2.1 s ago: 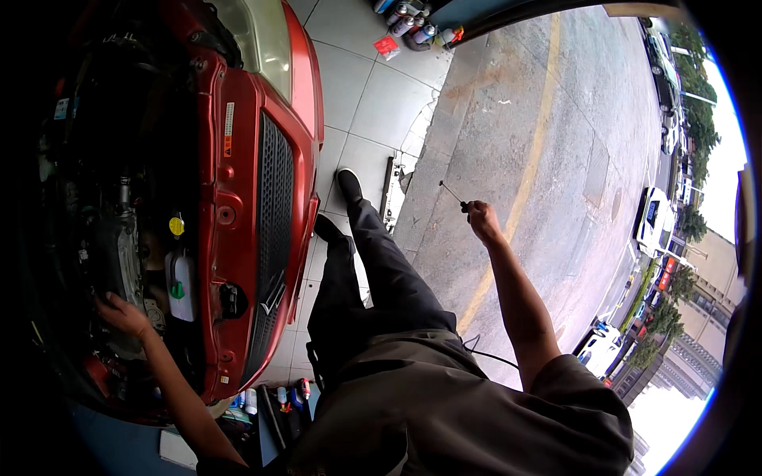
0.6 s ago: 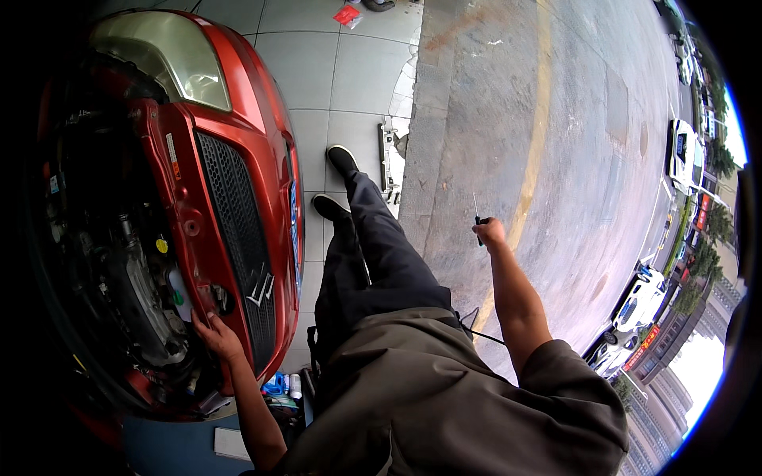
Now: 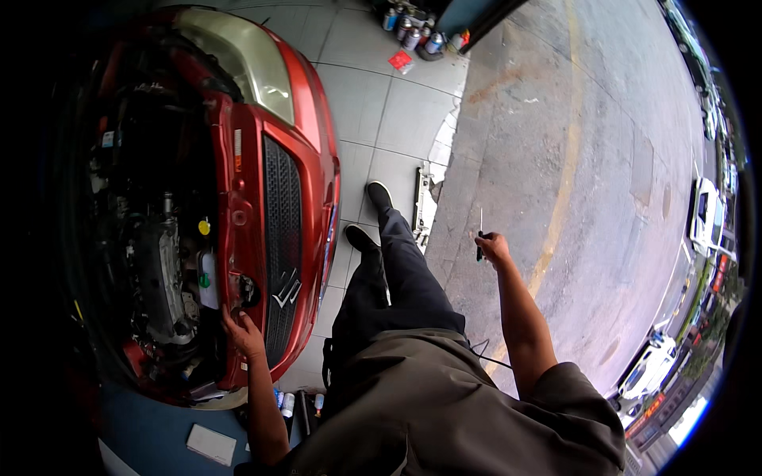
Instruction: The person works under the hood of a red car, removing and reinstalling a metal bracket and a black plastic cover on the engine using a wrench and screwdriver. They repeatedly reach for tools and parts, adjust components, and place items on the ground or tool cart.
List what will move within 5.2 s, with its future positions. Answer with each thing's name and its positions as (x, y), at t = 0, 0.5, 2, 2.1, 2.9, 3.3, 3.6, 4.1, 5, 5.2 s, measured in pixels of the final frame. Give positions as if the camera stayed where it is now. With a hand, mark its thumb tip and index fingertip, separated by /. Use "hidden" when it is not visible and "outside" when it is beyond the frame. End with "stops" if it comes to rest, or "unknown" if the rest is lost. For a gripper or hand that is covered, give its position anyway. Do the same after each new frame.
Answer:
screwdriver with black and green handle: (480, 239) (446, 166) outside outside outside outside outside outside outside hidden
left hand: (243, 311)/(225, 302) (278, 348)/(265, 347) (288, 112)/(287, 112) (284, 106)/(284, 106) outside outside outside outside outside outside
right hand: (478, 240)/(481, 245) (435, 156)/(445, 164) outside outside outside outside outside outside outside outside

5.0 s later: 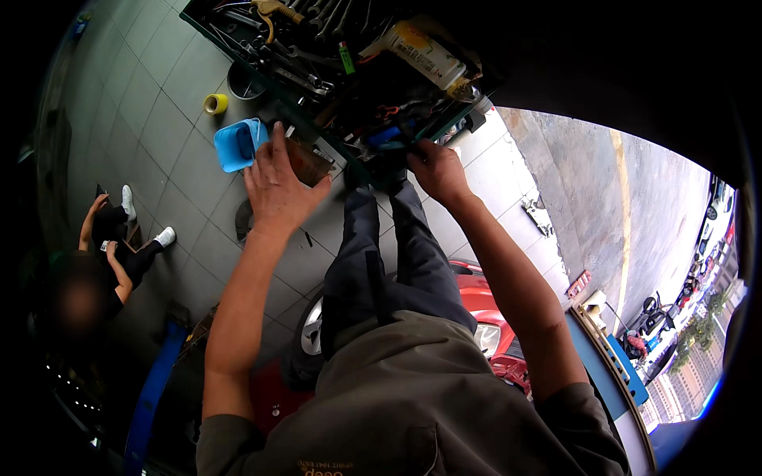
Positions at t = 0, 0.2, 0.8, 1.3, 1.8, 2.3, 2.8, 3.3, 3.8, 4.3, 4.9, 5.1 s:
screwdriver with black and green handle: (417, 151) hidden hidden hidden hidden hidden hidden hidden hidden (519, 146) (525, 186) (532, 200)
small worn cardboard box: (311, 159) (303, 172) (308, 178) (311, 173) (315, 177) (318, 180) (321, 183) (323, 185) (338, 176) (393, 138) (381, 143) (381, 143)
plastic bottle with yellow and white label: (431, 59) (431, 59) (431, 59) (431, 59) (431, 59) (431, 59) (438, 55) (428, 32) (424, 1) stops
left hand: (323, 180)/(277, 122) (319, 189)/(275, 135) (322, 195)/(285, 141) (325, 193)/(290, 135) (331, 195)/(295, 139) (333, 200)/(298, 145) (336, 202)/(300, 146) (339, 205)/(304, 150) (351, 197)/(322, 136) (403, 163)/(390, 104) (281, 89)/(266, 80) (267, 58)/(263, 54)
right hand: (413, 158)/(413, 152) (394, 145)/(395, 136) (400, 138)/(393, 126) (430, 126)/(425, 125) (436, 122)/(433, 120) (401, 133)/(407, 130) (421, 92)/(416, 73) (391, 86)/(378, 59) (394, 93)/(387, 77) (528, 146)/(525, 133) (513, 179)/(515, 193) (519, 197)/(527, 214)

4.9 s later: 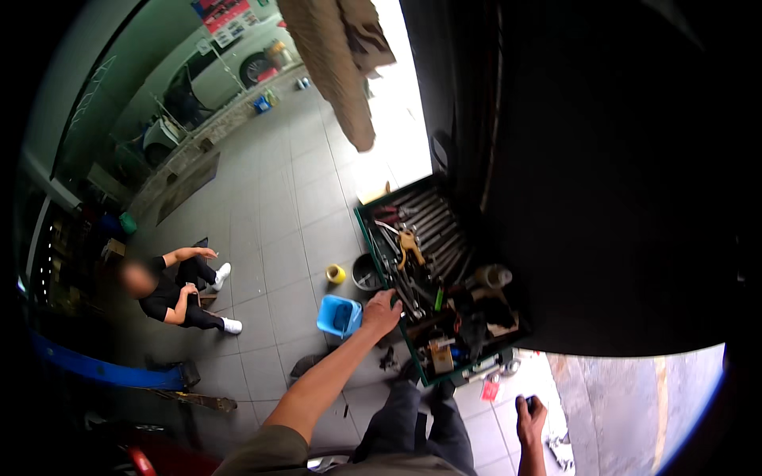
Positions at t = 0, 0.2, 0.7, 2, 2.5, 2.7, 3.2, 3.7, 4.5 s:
screwdriver with black and green handle: (529, 403) (531, 413) (510, 424) (465, 415) (431, 397) (414, 369) hidden hidden hidden
yellow air blow gun: (410, 246) (410, 246) (417, 246) (359, 344) (397, 368) (388, 350) (470, 401) (457, 447) (391, 408)
red air hose with black ball stop: hidden hidden hidden hidden outside outside outside outside (309, 40)
left hand: (399, 302)/(392, 291) (397, 275)/(395, 271) (407, 250)/(414, 237) (359, 363)/(376, 350) (403, 398)/(414, 368) (371, 378)/(390, 351) (261, 65)/(244, 31) outside (239, 117)/(244, 109)
right hand: (520, 397)/(521, 408) (521, 409)/(525, 423) (503, 416)/(501, 432) (455, 409)/(453, 410) (407, 395)/(416, 375) (396, 366)/(404, 355) (482, 412)/(476, 413) (448, 469)/(442, 465) (382, 427)/(399, 421)

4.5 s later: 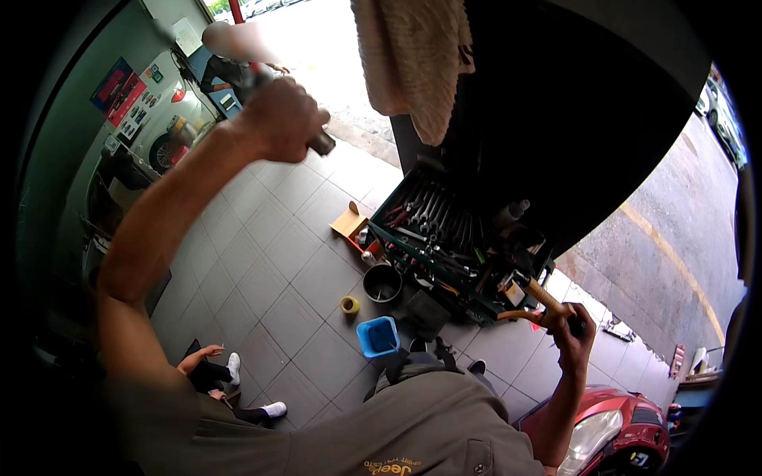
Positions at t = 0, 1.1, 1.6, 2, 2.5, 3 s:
screwdriver with black and green handle: hidden (564, 388) (547, 398) (596, 372) (654, 391) (690, 326)
yellow air blow gun: (549, 305) (533, 378) (513, 379) (500, 323) (537, 303) (610, 262)
red air hose with black ball stop: (262, 77) (304, 251) (294, 263) (277, 246) (345, 209) (468, 194)
left hand: (294, 136)/(299, 126) (481, 362)/(470, 361) (462, 371)/(453, 366) (459, 325)/(451, 316) (516, 289)/(519, 288) (603, 251)/(606, 251)
right hand: (559, 315)/(558, 310) (544, 390)/(556, 377) (527, 393)/(537, 377) (588, 358)/(591, 348) (673, 389)/(658, 384) (701, 323)/(692, 326)

